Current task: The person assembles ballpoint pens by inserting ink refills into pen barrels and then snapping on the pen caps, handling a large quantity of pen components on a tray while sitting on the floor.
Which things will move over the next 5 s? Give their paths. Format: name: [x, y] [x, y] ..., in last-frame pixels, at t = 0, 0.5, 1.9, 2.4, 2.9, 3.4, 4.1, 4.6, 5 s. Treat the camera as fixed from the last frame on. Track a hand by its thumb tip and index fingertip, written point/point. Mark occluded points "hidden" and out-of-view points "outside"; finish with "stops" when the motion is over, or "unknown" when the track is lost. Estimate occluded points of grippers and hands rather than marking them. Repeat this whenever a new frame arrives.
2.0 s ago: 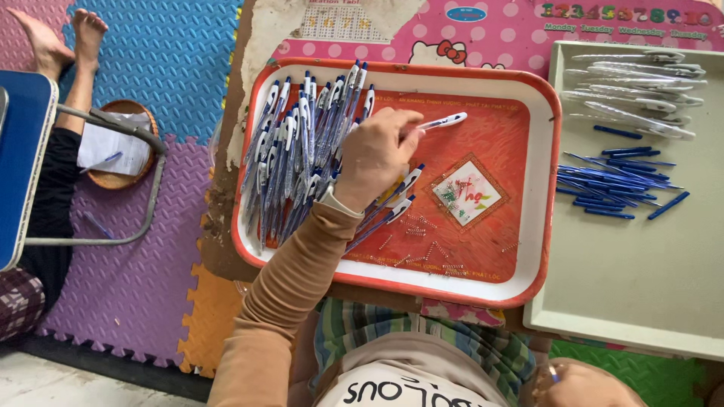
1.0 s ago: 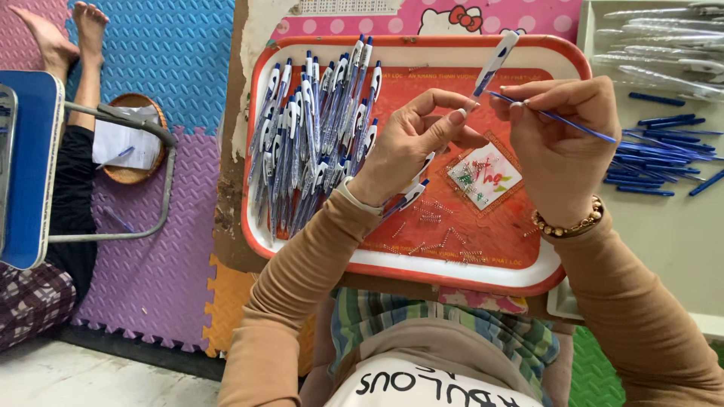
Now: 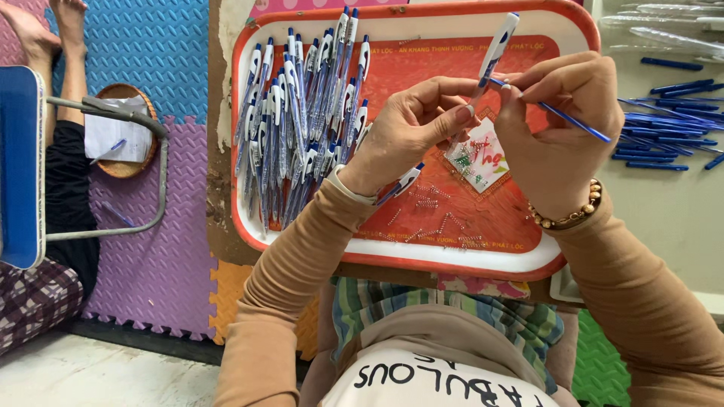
clear pen with white clip top: [481, 86] [478, 89] [471, 98] [472, 98] [471, 93] [472, 96] [471, 94] [475, 88] [476, 89]
blue ink refill: [550, 109] [558, 97] [543, 118] [541, 115] [542, 121] [543, 118] [537, 116] [525, 126] [521, 128]
left hand: [468, 114]/[482, 89] [473, 120]/[477, 89] [474, 123]/[473, 92] [477, 124]/[474, 97] [473, 121]/[477, 92] [474, 124]/[475, 94] [476, 123]/[469, 97] [480, 121]/[473, 97] [479, 118]/[477, 95]
right hand: [506, 83]/[535, 95] [509, 82]/[533, 84] [494, 92]/[509, 106] [491, 85]/[516, 102] [490, 94]/[513, 111] [493, 88]/[511, 108] [488, 88]/[510, 107] [491, 88]/[505, 112] [485, 89]/[500, 114]

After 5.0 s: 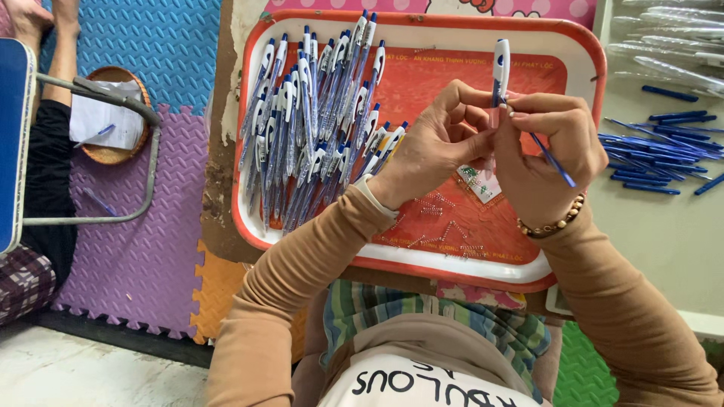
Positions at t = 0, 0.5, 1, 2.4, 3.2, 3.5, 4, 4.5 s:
clear pen with white clip top: [496, 102] [476, 82] [474, 78] [545, 81] [483, 88] [471, 89] [488, 113] [489, 117]
blue ink refill: [539, 144] [597, 98] [583, 102] [672, 70] [523, 148] [590, 126] [560, 129] [555, 144]
left hand: [498, 131]/[495, 108] [469, 105]/[479, 75] [469, 105]/[479, 80] [464, 93]/[473, 103] [453, 85]/[473, 61] [472, 103]/[490, 62] [480, 123]/[507, 91] [485, 126]/[512, 87]
right hand: [505, 103]/[519, 128] [549, 78]/[578, 83] [566, 75]/[535, 77] [622, 50]/[607, 48] [495, 105]/[492, 114] [575, 109]/[526, 91] [508, 97]/[536, 111] [517, 112]/[528, 132]

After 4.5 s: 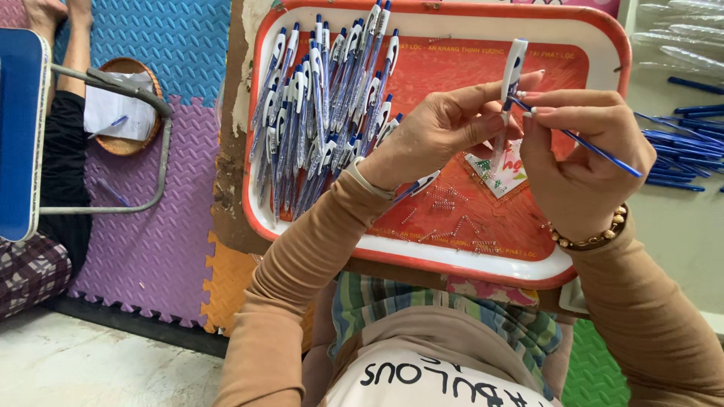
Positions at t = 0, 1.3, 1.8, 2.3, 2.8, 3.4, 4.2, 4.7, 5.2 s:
clear pen with white clip top: [506, 109] [505, 102] [506, 105] [507, 106] [504, 109] [506, 109] [515, 103] [427, 102] [447, 91]
blue ink refill: [575, 137] [546, 134] [552, 149] [544, 154] [532, 157] [536, 159] [531, 156] [608, 106] [588, 95]
left hand: [501, 118]/[531, 77] [502, 115]/[523, 79] [502, 116]/[529, 74] [498, 116]/[528, 71] [504, 118]/[527, 71] [504, 120]/[526, 75] [508, 120]/[534, 67] [442, 97]/[439, 106] [463, 82]/[453, 90]
right hand: [535, 103]/[547, 124] [516, 98]/[526, 116] [516, 109]/[525, 126] [512, 109]/[518, 129] [506, 120]/[511, 134] [512, 121]/[516, 136] [529, 109]/[522, 130] [571, 73]/[583, 86] [545, 77]/[561, 80]

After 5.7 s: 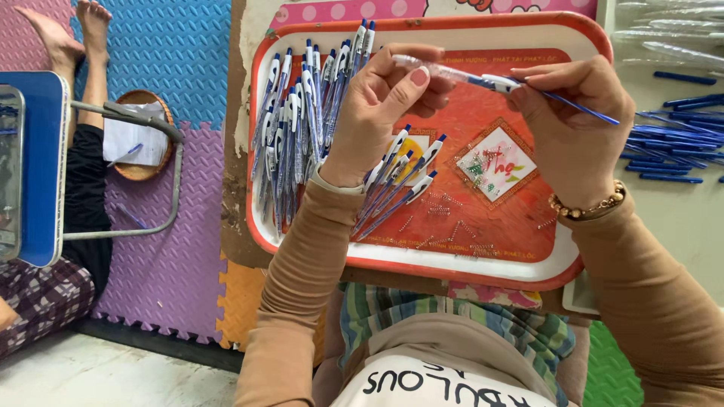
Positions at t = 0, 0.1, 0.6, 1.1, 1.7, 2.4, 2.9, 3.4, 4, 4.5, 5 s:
clear pen with white clip top: [462, 76] [464, 70] [472, 66] [467, 67] [505, 68] [539, 94] [529, 66] [504, 60] [502, 60] [477, 68] [473, 69]
blue ink refill: [563, 99] [569, 97] [575, 92] [576, 92] [617, 87] [638, 90] [643, 74] [616, 80] [612, 82] [572, 89] [559, 91]
left hand: [421, 72]/[437, 57] [421, 72]/[436, 47] [417, 66]/[429, 39] [416, 65]/[428, 43] [434, 79]/[440, 67] [482, 133]/[492, 127] [455, 96]/[464, 77] [435, 81]/[436, 55] [434, 80]/[435, 52] [422, 69]/[428, 47] [416, 64]/[424, 42]
right hand: [513, 86]/[537, 88] [521, 81]/[545, 83] [528, 77]/[553, 77] [527, 75]/[550, 79] [565, 54]/[598, 66] [607, 56]/[630, 68] [603, 36]/[630, 50] [578, 53]/[607, 62] [573, 54]/[605, 63] [527, 79]/[545, 81] [523, 86]/[539, 78]

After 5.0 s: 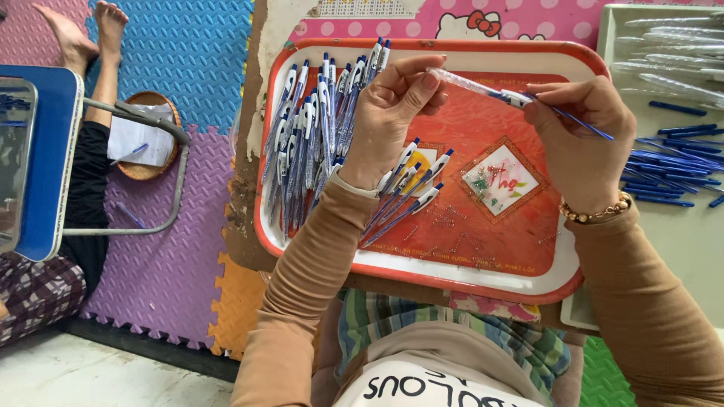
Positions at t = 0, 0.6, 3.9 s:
clear pen with white clip top: [484, 89] [531, 100] [121, 109]
blue ink refill: [563, 114] [637, 111] hidden
left hand: [432, 81]/[440, 61] [469, 119]/[473, 113] [133, 144]/[144, 142]
right hand: [529, 108]/[545, 101] [603, 84]/[632, 91] [593, 110]/[565, 61]

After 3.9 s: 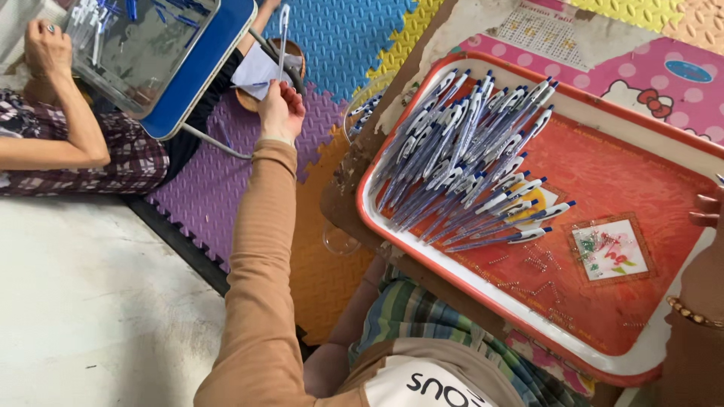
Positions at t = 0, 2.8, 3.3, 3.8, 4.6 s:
left hand: [274, 80]/[285, 82] [339, 60]/[334, 60] [520, 118]/[517, 114] [531, 115]/[525, 91] [666, 182]/[689, 162]

